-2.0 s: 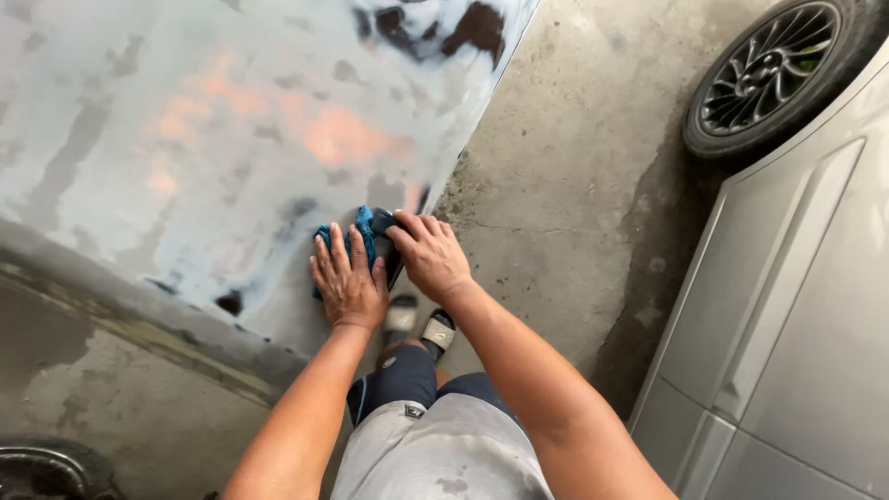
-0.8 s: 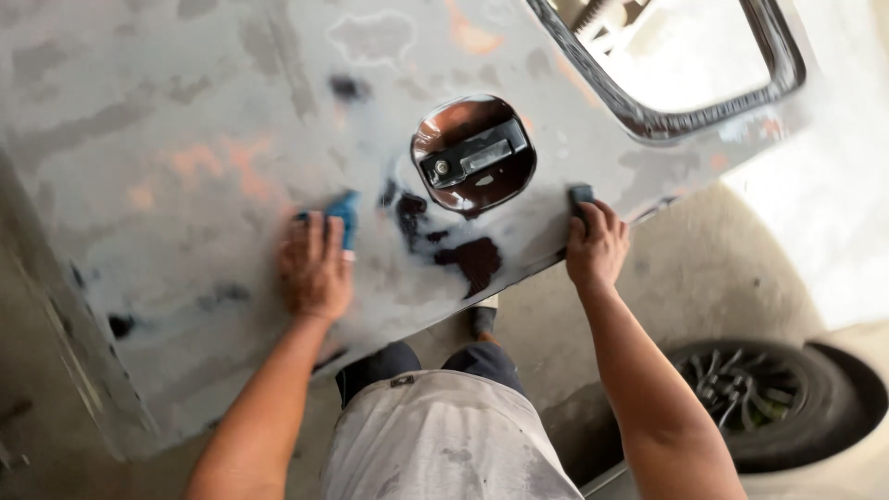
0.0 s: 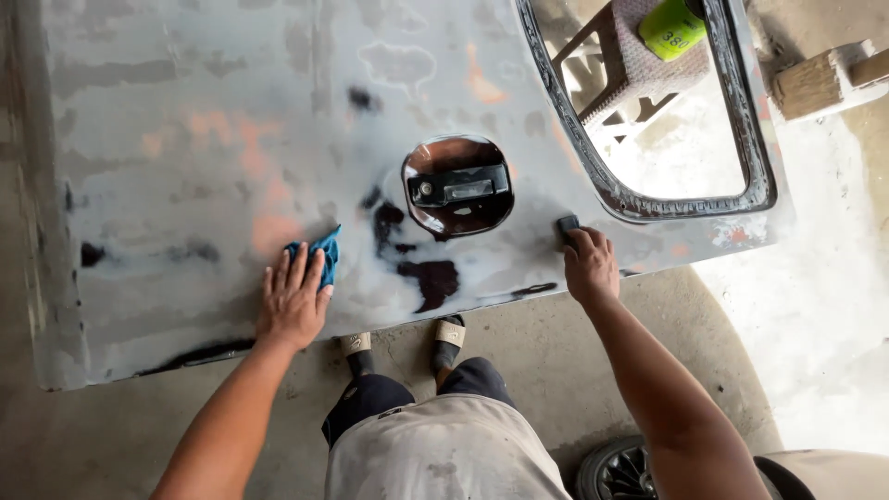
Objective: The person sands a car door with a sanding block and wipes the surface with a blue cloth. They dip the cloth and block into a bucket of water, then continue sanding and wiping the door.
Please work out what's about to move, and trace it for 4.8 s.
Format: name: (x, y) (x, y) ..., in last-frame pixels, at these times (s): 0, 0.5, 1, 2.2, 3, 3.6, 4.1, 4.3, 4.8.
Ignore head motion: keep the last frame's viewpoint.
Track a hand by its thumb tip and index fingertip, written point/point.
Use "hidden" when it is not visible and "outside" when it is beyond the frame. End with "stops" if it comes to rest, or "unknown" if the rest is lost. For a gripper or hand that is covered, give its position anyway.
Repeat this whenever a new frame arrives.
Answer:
blue cloth: (314, 260) (299, 262) (312, 256) (349, 259) (348, 258) (375, 251) stops
dark sanding block: (568, 231) (384, 261) (527, 237) (414, 285) (541, 212) (525, 219) (469, 258) (564, 218) (504, 232)
left hand: (330, 286)/(319, 248) (327, 289)/(312, 250) (344, 271)/(322, 242) (371, 276)/(353, 244) (373, 275)/(353, 244) (399, 272)/(382, 239) stops
right hand: (568, 250)/(572, 232) (390, 285)/(382, 266) (520, 263)/(522, 243) (433, 303)/(423, 290) (540, 231)/(543, 217) (526, 239)/(527, 221) (486, 274)/(476, 260) (554, 234)/(559, 220) (507, 251)/(505, 233)

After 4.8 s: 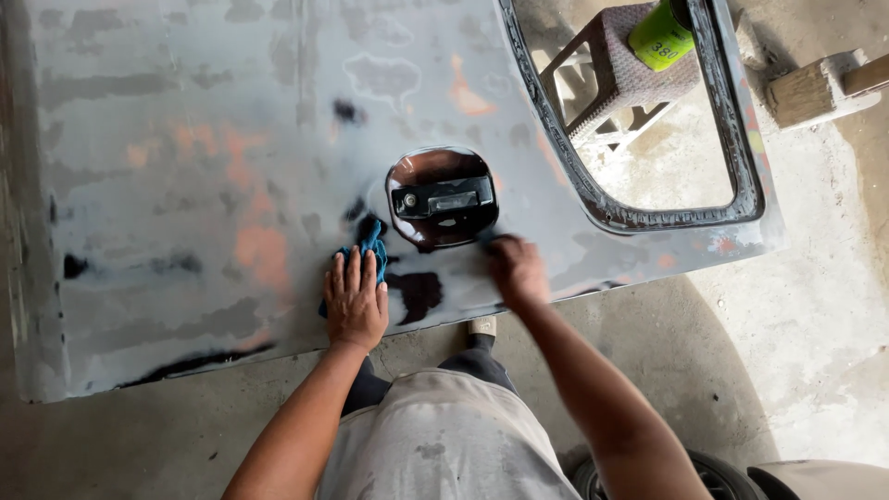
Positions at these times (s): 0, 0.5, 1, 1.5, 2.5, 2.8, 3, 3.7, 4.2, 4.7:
blue cloth: (361, 260) (361, 260) (362, 260) (361, 259) (362, 262) (362, 263) (363, 265) (364, 260) (414, 265) (431, 275)
dark sanding block: (490, 243) (435, 286) (419, 283) (493, 236) (529, 234) (470, 261) (472, 272) (515, 251) (460, 283) (522, 256)
left hand: (384, 285)/(369, 250) (384, 284)/(369, 251) (385, 286)/(369, 251) (384, 284)/(370, 250) (385, 285)/(370, 251) (386, 287)/(371, 252) (387, 287)/(372, 252) (387, 285)/(371, 251) (438, 287)/(423, 254) (457, 293)/(439, 261)
right hand: (494, 262)/(492, 244) (448, 308)/(439, 289) (433, 303)/(426, 291) (491, 255)/(497, 239) (531, 253)/(534, 237) (472, 287)/(472, 265) (484, 296)/(480, 277) (518, 274)/(522, 254) (483, 302)/(474, 286) (529, 277)/(532, 256)

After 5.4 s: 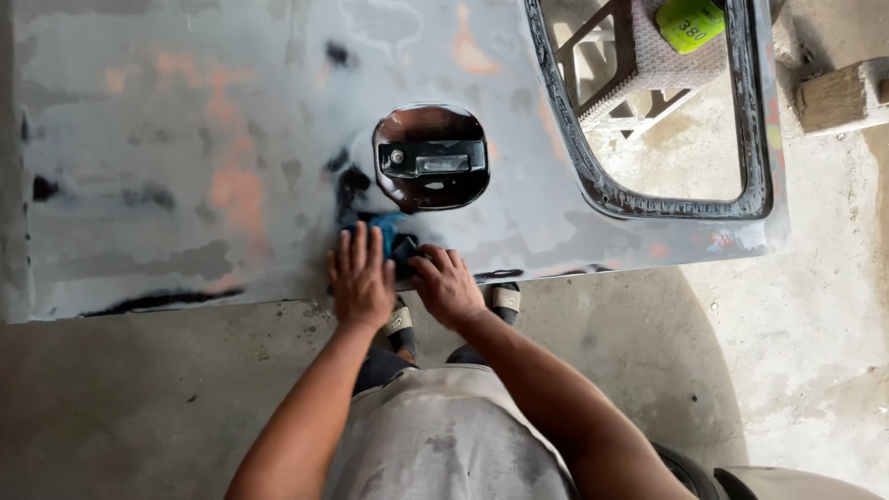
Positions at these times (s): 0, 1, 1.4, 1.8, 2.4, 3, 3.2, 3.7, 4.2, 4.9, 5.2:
blue cloth: (369, 239) (396, 240) (394, 242) (396, 242) (396, 241) (396, 242) (397, 241) (398, 241) (452, 226) stops
dark sanding block: (407, 251) (538, 160) (493, 236) (511, 243) (603, 227) (617, 233) (588, 226) (577, 225) (485, 248) (509, 247) (590, 222)
left hand: (390, 258)/(374, 224) (420, 264)/(401, 231) (418, 267)/(404, 233) (419, 267)/(403, 234) (419, 266)/(402, 233) (418, 266)/(402, 233) (418, 266)/(402, 233) (419, 267)/(404, 234) (472, 254)/(461, 218) (464, 263)/(459, 228) (465, 263)/(460, 227)
right hand: (422, 278)/(417, 257) (531, 182)/(534, 163) (507, 258)/(501, 241) (523, 266)/(519, 248) (602, 245)/(608, 232) (621, 252)/(620, 239) (588, 245)/(590, 232) (581, 251)/(585, 230) (504, 269)/(499, 247) (518, 267)/(519, 238) (587, 241)/(590, 221)

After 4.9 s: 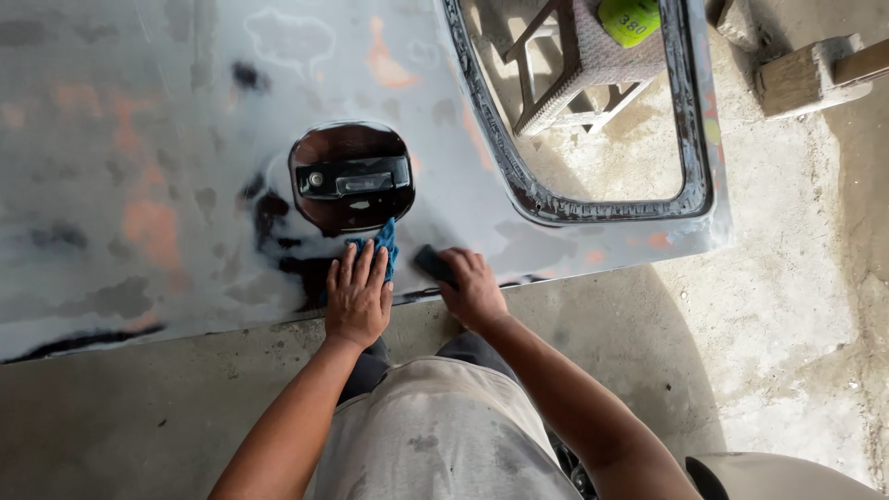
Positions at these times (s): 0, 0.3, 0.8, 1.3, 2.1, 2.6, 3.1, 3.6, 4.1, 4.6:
blue cloth: (372, 253) (375, 252) (374, 252) (376, 251) (376, 251) (376, 251) (376, 249) (378, 248) (385, 246) (482, 234)
dark sanding block: (435, 265) (520, 234) (495, 243) (450, 256) (456, 267) (499, 233) (528, 231) (569, 229) (527, 206) (522, 226)
left hand: (390, 284)/(382, 248) (391, 283)/(383, 247) (391, 284)/(384, 248) (392, 284)/(384, 248) (392, 282)/(384, 246) (392, 282)/(384, 246) (392, 281)/(384, 246) (393, 280)/(387, 245) (405, 272)/(393, 240) (502, 259)/(502, 225)
right hand: (446, 285)/(444, 256) (518, 253)/(521, 232) (504, 261)/(503, 241) (464, 281)/(459, 256) (460, 285)/(471, 250) (497, 260)/(512, 224) (526, 245)/(532, 231) (560, 240)/(566, 230) (531, 228)/(532, 205) (530, 241)/(524, 220)

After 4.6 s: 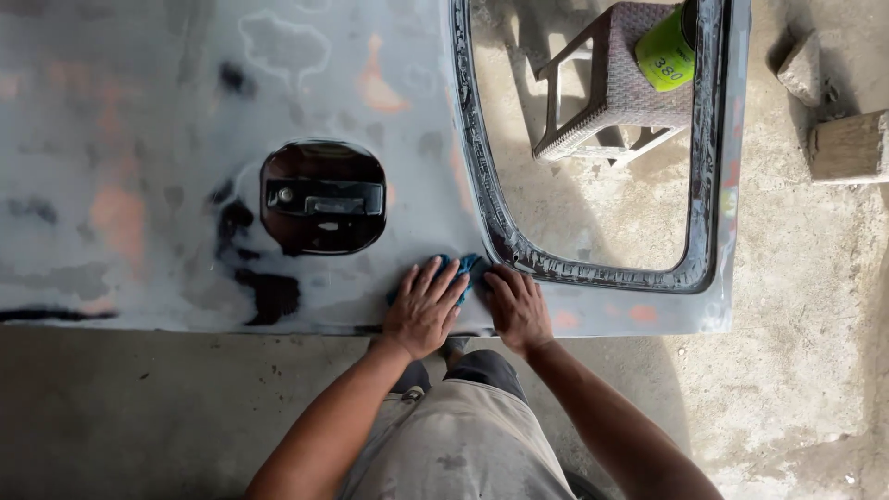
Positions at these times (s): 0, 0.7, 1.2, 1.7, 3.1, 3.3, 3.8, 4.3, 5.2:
blue cloth: (442, 278) (293, 26) (341, 43) (157, 113) (176, 53) (175, 51) (175, 51) (173, 49) (165, 50)
dark sanding block: (485, 278) (417, 64) (379, 76) (329, 19) (411, 52) (344, 20) outside outside outside
left hand: (457, 308)/(465, 273) (312, 62)/(296, 20) (361, 78)/(357, 36) (191, 126)/(152, 105) (211, 73)/(176, 35) stops
right hand: (490, 295)/(488, 272) (417, 89)/(423, 64) (383, 103)/(383, 75) (345, 52)/(332, 21) (412, 77)/(415, 56) (353, 56)/(348, 23) (367, 24)/(363, 1) (354, 9)/outside (241, 41)/outside

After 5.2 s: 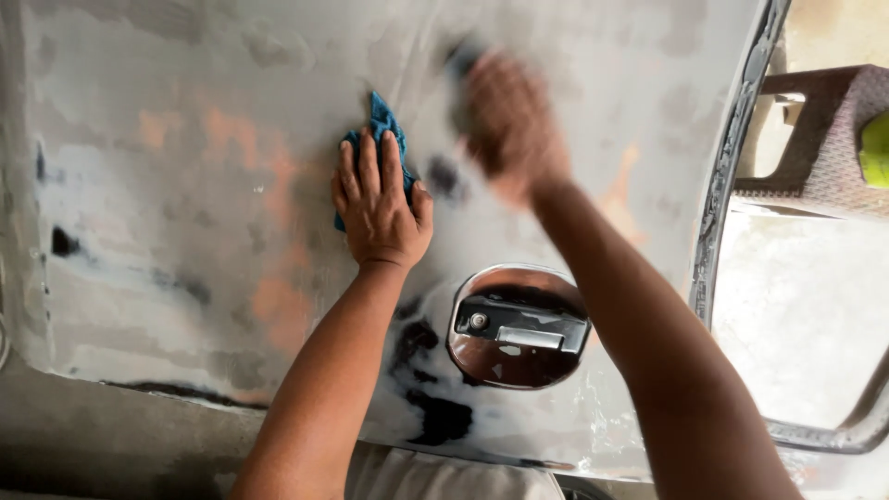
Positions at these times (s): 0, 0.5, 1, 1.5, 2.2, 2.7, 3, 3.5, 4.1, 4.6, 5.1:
dark sanding block: (467, 60) (385, 106) (526, 70) (673, 96) (461, 187) (460, 211) (674, 133) (651, 133) (464, 93) (562, 9) hidden
right hand: (462, 138)/(476, 71) (419, 134)/(400, 82) (525, 150)/(539, 82) (608, 149)/(656, 112) (473, 258)/(480, 193) (468, 289)/(466, 225) (603, 169)/(663, 141) (588, 180)/(647, 147) (452, 178)/(467, 109) (519, 88)/(561, 29) (518, 23)/outside

